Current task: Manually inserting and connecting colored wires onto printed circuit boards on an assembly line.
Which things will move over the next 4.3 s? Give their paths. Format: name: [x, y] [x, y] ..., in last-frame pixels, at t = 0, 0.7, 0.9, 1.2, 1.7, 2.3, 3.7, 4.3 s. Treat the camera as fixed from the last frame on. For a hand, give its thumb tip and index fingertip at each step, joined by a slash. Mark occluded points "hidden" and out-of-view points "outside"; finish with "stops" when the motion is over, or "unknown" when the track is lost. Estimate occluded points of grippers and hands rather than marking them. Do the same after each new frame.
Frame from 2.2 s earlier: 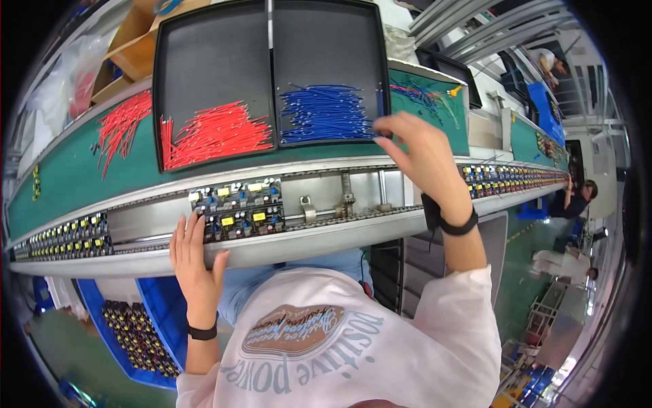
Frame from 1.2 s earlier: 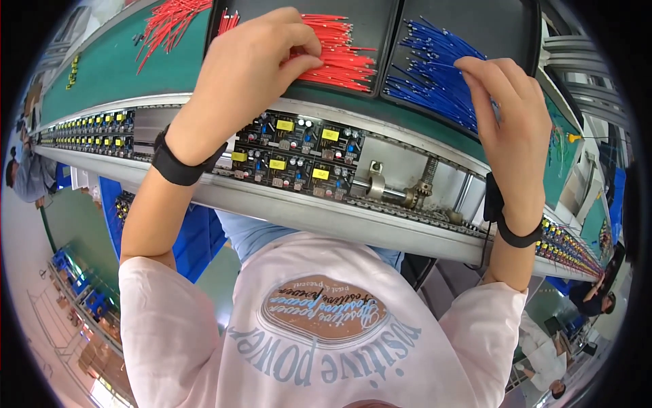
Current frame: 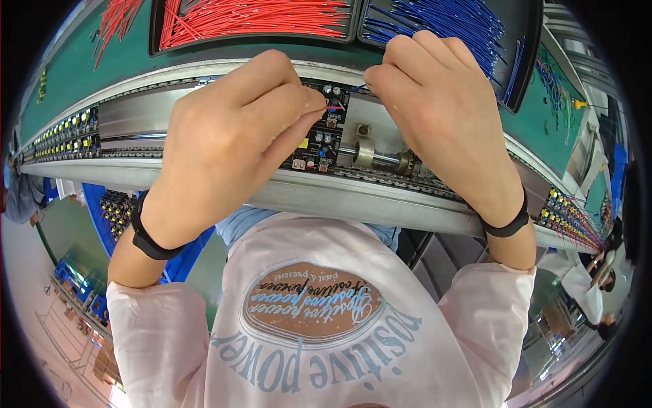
blue wire: [359, 88] [351, 89] [344, 85] [393, 66] stops
red wire: [330, 108] [336, 108] [340, 107] [345, 106] [361, 132] [389, 182] [344, 104] [351, 106]
left hand: [297, 110]/[309, 100] [312, 116]/[320, 106] [316, 113]/[324, 103] [320, 108]/[325, 99] [330, 110]/[333, 100] [359, 177]/[382, 165] [314, 112]/[329, 103] [325, 114]/[334, 107]
right hand: [391, 94]/[383, 82] [388, 113]/[377, 91] [384, 112]/[370, 90] [427, 62]/[429, 44] [477, 42]/[486, 37] [377, 178]/[376, 162] [503, 41]/[500, 33] [496, 63]/[493, 55]

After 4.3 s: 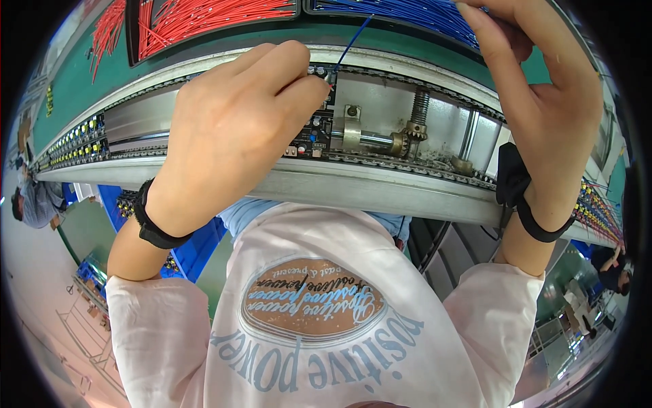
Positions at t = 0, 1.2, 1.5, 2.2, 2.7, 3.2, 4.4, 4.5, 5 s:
red wire: [330, 87] [324, 73] stops
blue wire: hidden [355, 115] [348, 116] [348, 121] [350, 123] [353, 119] [364, 117] [370, 129] [401, 102]
red wire: hidden hidden hidden [319, 148] [334, 139] hidden [339, 135] [344, 137] [348, 138]
left hand: [306, 98]/[313, 90] [248, 1]/outside outside [292, 158]/[298, 145] [320, 154]/[323, 145] unknown
right hand: [478, 19]/[472, 10] [383, 116]/[380, 107] [376, 116]/[374, 108] [378, 130]/[378, 124] [377, 138]/[387, 130] [379, 131]/[393, 124] [403, 101]/[395, 95] [405, 94]/[397, 87] [421, 115]/[419, 97]

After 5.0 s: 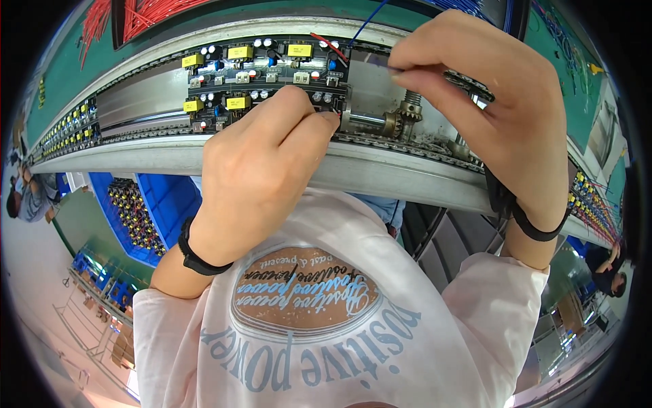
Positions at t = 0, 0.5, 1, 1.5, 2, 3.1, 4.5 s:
blue wire: [393, 70] [399, 63] [377, 67] [370, 85] [358, 96] [361, 113] [361, 113]
red wire: [337, 113] [340, 113] [343, 113] [343, 111] [344, 115] [335, 171] [383, 149]
left hand: [314, 135]/[325, 123] [312, 127]/[324, 117] [308, 125]/[322, 114] [309, 124]/[324, 112] [315, 121]/[322, 116] [321, 163]/[333, 153] [296, 139]/[314, 112]
right hand: [416, 87]/[413, 67] [412, 78]/[412, 63] [389, 82]/[384, 63] [383, 101]/[393, 86] [373, 108]/[373, 89] [405, 187]/[421, 171] outside

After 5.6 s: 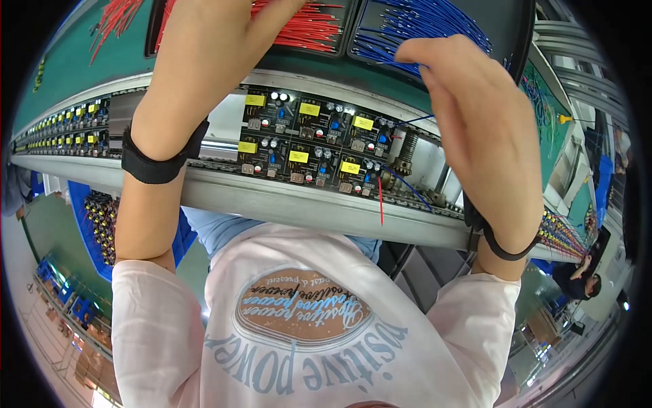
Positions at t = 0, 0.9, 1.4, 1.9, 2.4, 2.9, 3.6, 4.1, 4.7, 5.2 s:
black circuit board panel: [314, 141] [314, 141] [314, 141] [314, 141] [314, 141] [335, 149] stops
blue wire: hidden [372, 108] [368, 110] [365, 108] [361, 107] [381, 126] stops
red wire: hidden [336, 80] [343, 126] [344, 125] [344, 124] stops
blue wire: hidden hidden hidden hidden hidden hidden hidden hidden [391, 144] [369, 156]
left hand: outside [288, 79]/[307, 70] [318, 131]/[330, 122] [317, 134]/[331, 118] [321, 128]/[331, 114] [328, 129]/[340, 122] [287, 20]/[291, 4] [292, 13]/[289, 4] [258, 41]/[262, 21] [309, 182]/[319, 172]
right hand: [421, 70]/[408, 52] [398, 108]/[406, 99] [392, 108]/[405, 98] [376, 76]/[390, 67] [389, 67]/[403, 58] [448, 54]/[459, 51] [458, 57]/[463, 54] [443, 55]/[447, 49] [414, 146]/[424, 138] [396, 136]/[397, 122]

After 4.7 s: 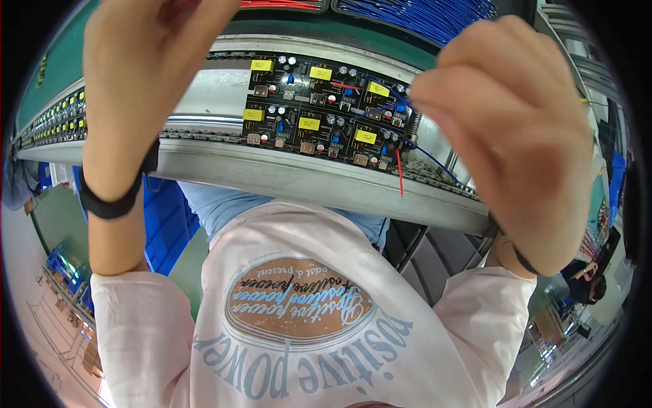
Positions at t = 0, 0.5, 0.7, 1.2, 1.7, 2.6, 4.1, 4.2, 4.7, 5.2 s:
black circuit board panel: [328, 108] [328, 108] [328, 108] [328, 108] [328, 108] [329, 108] [352, 118] stops
blue wire: [392, 105] [367, 120] [361, 111] [367, 111] [387, 118] [418, 132] stops
red wire: hidden [318, 140] [323, 148] [335, 143] [340, 141] hidden [377, 161] stops
blue wire: hidden hidden hidden hidden hidden hidden [370, 70] [370, 70] [367, 68] [353, 70]
red wire: hidden hidden hidden hidden hidden hidden hidden hidden [302, 35] [329, 85]
left hand: outside [295, 152]/[305, 139] [300, 155]/[310, 144] [314, 155]/[323, 145] [318, 158]/[328, 148] [330, 148]/[349, 138] outside outside [263, 43]/[279, 28] [300, 93]/[305, 84]
right hand: [419, 96]/[432, 83] [396, 87]/[395, 66] [362, 76]/[359, 57] [369, 63]/[369, 42] [354, 56]/[356, 33] [483, 41]/[489, 32] [408, 63]/[400, 52] [406, 63]/[398, 52] [399, 68]/[392, 60] [399, 39]/[402, 26]

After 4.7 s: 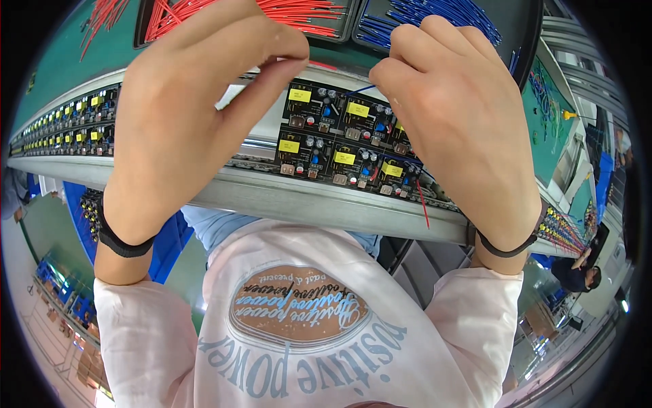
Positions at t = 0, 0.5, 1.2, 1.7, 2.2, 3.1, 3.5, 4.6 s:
blue wire: [366, 89] [353, 90] [368, 71] [368, 71] [368, 71] [368, 71] hidden hidden
red wire: [320, 65] [335, 108] [332, 102] [335, 101] [336, 99] [339, 94] stops
blue wire: hidden hidden hidden hidden hidden [418, 100] [359, 136] [357, 134]
left hand: [276, 64]/[293, 51] [305, 111]/[310, 103] [301, 101]/[306, 95] [304, 100]/[310, 93] [323, 117]/[333, 104] [299, 0]/outside outside [310, 175]/[317, 167]
right hand: [396, 92]/[390, 86] [398, 66]/[401, 55] [456, 45]/[467, 41] [448, 33]/[458, 26] [455, 32]/[461, 27] [459, 113]/[467, 103] [418, 136]/[418, 125] [395, 140]/[393, 126]

